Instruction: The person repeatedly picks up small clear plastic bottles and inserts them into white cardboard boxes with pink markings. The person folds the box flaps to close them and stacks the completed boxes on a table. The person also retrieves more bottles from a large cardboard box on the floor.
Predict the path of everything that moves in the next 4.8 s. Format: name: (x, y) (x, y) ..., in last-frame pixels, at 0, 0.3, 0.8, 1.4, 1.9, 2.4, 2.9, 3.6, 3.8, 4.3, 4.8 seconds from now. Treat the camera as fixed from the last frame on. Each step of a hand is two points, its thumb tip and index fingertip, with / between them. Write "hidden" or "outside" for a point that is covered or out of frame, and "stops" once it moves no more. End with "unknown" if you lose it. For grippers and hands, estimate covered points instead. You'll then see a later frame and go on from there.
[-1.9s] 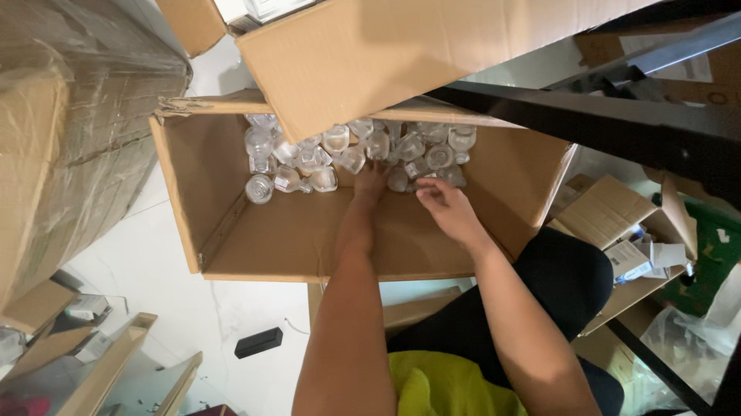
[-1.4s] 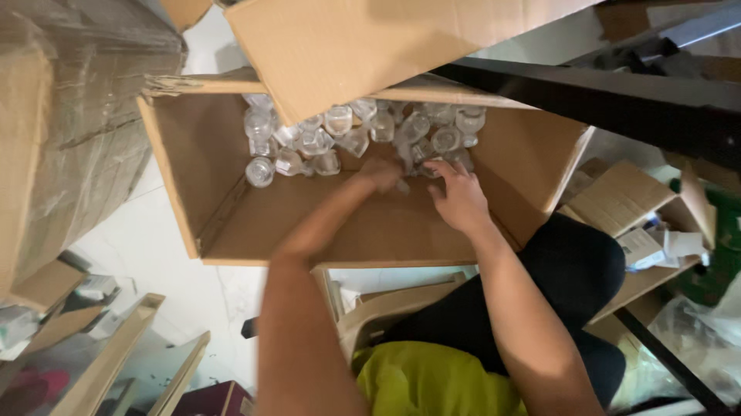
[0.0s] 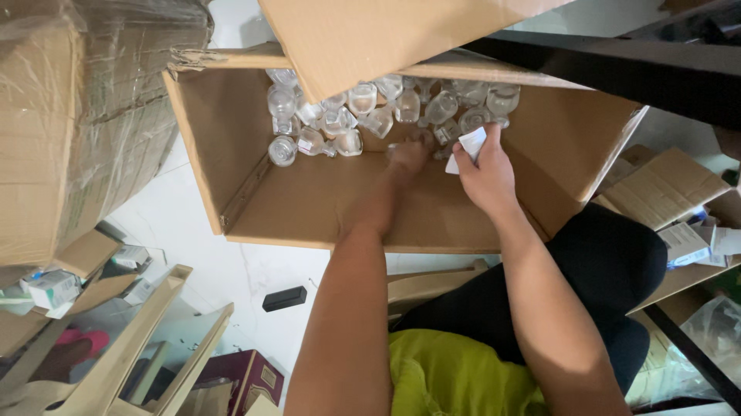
clear plastic bottle with grey cap: hidden hidden hidden hidden (398, 259) outside outside outside outside outside outside
clear plastic bottle with grey cap: hidden hidden hidden hidden (347, 270) (688, 347) outside outside outside outside outside
small folded paper leaflet: (467, 149) (468, 154) (462, 174) (414, 184) (418, 226) outside outside stops
left hand: (425, 150)/(425, 136) (412, 141)/(409, 141) (355, 89)/(349, 76) (314, 113)/(302, 93) (380, 241)/(394, 224) outside outside outside outside outside outside
right hand: (458, 147)/(481, 124) (459, 155)/(480, 136) (459, 174)/(468, 155) (413, 191)/(415, 169) (422, 232)/(400, 224) outside outside outside outside outside outside

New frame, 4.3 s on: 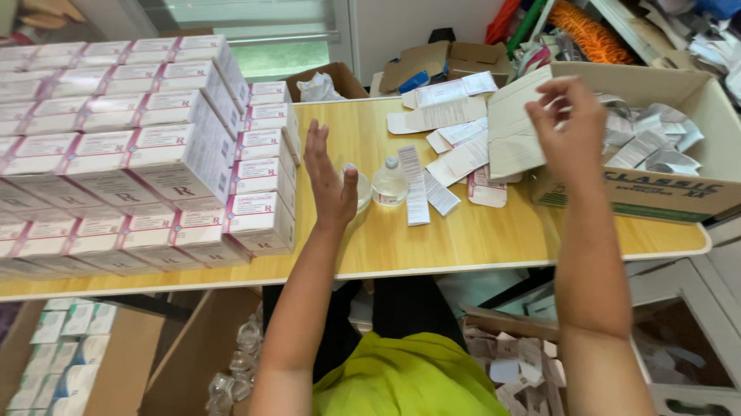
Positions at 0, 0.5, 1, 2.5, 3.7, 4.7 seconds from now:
clear plastic bottle with grey cap: (389, 185) (389, 185) (389, 185) (390, 174) (384, 196) (498, 150)
white and pink medicine carton: (461, 159) (456, 159) (438, 175) (438, 175) (438, 175) (430, 153)
long printed paper leaflet: hidden hidden (490, 142) (421, 111) (404, 188) (464, 141)
left hand: (354, 167)/(327, 126) (366, 160)/(340, 123) (373, 155)/(347, 123) (403, 186)/(380, 144) (392, 207)/(363, 164) (477, 177)/(483, 155)
right hand: (517, 110)/(529, 96) (471, 179)/(453, 155) (500, 167)/(505, 151) (453, 86)/(460, 88) (385, 219)/(402, 173) (453, 164)/(503, 131)

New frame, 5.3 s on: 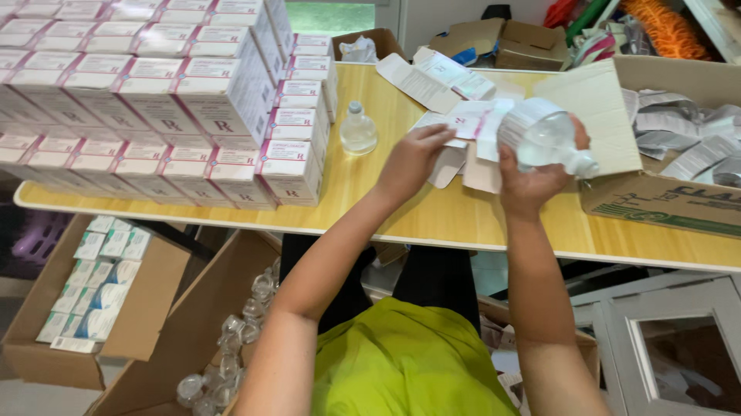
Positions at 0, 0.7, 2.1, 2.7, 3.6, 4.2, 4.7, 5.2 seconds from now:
clear plastic bottle with grey cap: (548, 142) (461, 157) (448, 178) stops
white and pink medicine carton: (475, 125) (396, 125) (465, 106) (447, 130) (446, 150) (453, 73) (415, 155) (408, 163)
long printed paper leaflet: (523, 120) (449, 165) (449, 181) hidden hidden hidden hidden hidden
left hand: (445, 147)/(453, 133) (354, 159)/(364, 151) (460, 151)/(426, 71) (461, 148)/(440, 104) (461, 170)/(432, 109) (454, 164)/(449, 133) (415, 197)/(392, 124) (403, 204)/(398, 133)
right hand: (501, 150)/(570, 118) (451, 173)/(486, 138) (494, 107)/(500, 77) (451, 133)/(450, 110) (440, 158)/(451, 117) (453, 134)/(492, 96) (455, 155)/(455, 132) (424, 213)/(413, 141)

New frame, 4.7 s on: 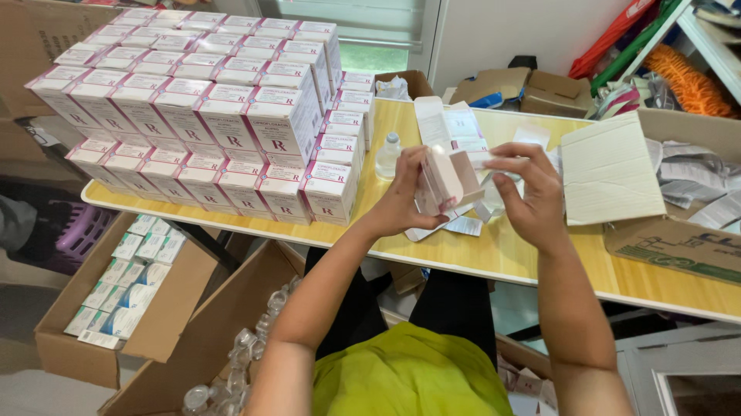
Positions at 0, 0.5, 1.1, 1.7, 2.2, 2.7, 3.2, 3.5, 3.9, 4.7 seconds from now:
clear plastic bottle with grey cap: (494, 194) (494, 194) (494, 194) (497, 184) (500, 182) (502, 188) (500, 189) (501, 186) (506, 185) (462, 189)
white and pink medicine carton: (449, 178) (444, 184) (437, 174) (425, 179) (432, 182) (460, 195) (459, 203) (452, 189) (459, 166) (458, 182)
left hand: (444, 219)/(429, 150) (434, 224)/(435, 158) (435, 212)/(419, 146) (432, 208)/(407, 157) (435, 211)/(414, 157) (451, 182)/(467, 157) (452, 185)/(474, 169) (438, 178)/(457, 156) (465, 195)/(441, 144) (468, 213)/(454, 152)
right hand: (487, 180)/(488, 160) (455, 231)/(449, 165) (452, 225)/(457, 147) (479, 217)/(522, 149) (483, 208)/(502, 166) (482, 205)/(500, 169) (485, 216)/(493, 174) (483, 212)/(505, 169) (488, 204)/(509, 167) (478, 206)/(470, 162)

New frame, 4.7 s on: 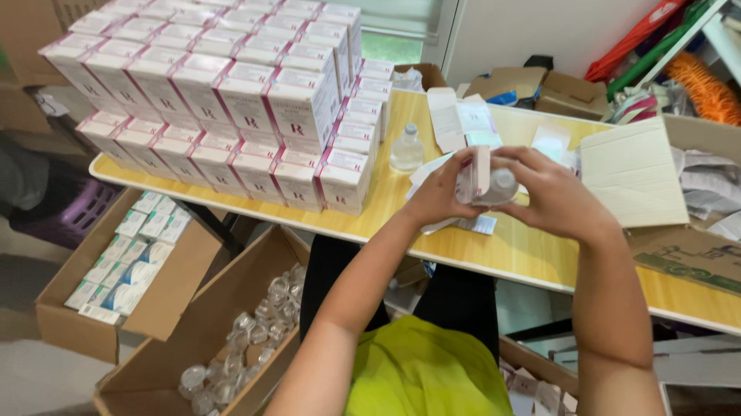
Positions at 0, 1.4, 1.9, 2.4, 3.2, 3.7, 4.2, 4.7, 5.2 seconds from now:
white and pink medicine carton: (478, 179) (485, 193) (485, 194) (490, 195) (483, 189) stops
left hand: (485, 212)/(475, 149) (488, 217)/(484, 166) (488, 220)/(484, 165) (478, 214)/(484, 171) (473, 205)/(482, 164) (481, 212)/(475, 154) (476, 211)/(476, 155) (475, 212)/(481, 156) (477, 211)/(477, 151)
right hand: (499, 206)/(494, 160) (494, 205)/(506, 182) (490, 203)/(511, 183) (525, 226)/(502, 212) (481, 204)/(480, 171) (486, 195)/(485, 175) (481, 202)/(479, 174) (473, 203)/(477, 169) (468, 197)/(476, 172)

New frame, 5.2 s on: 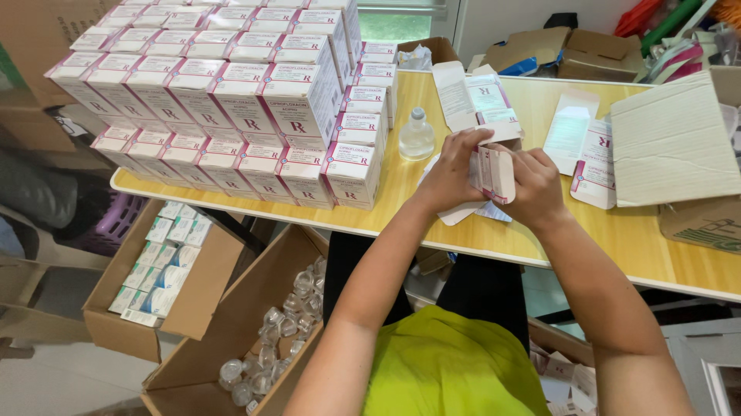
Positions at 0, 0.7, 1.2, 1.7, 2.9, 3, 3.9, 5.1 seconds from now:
white and pink medicine carton: (492, 171) (495, 173) (489, 163) (489, 163) (490, 150) (494, 156) (511, 180) (502, 128)
left hand: (493, 196)/(488, 130) (490, 192)/(491, 130) (490, 192)/(484, 127) (484, 192)/(478, 126) (488, 161)/(461, 116) (493, 168)/(478, 121) (508, 191)/(509, 141) (488, 167)/(454, 104)
right hand: (481, 181)/(489, 154) (488, 187)/(482, 155) (494, 195)/(485, 175) (506, 170)/(509, 164) (522, 144)/(517, 122) (524, 143)/(518, 128) (532, 149)/(538, 136) (511, 137)/(529, 108)

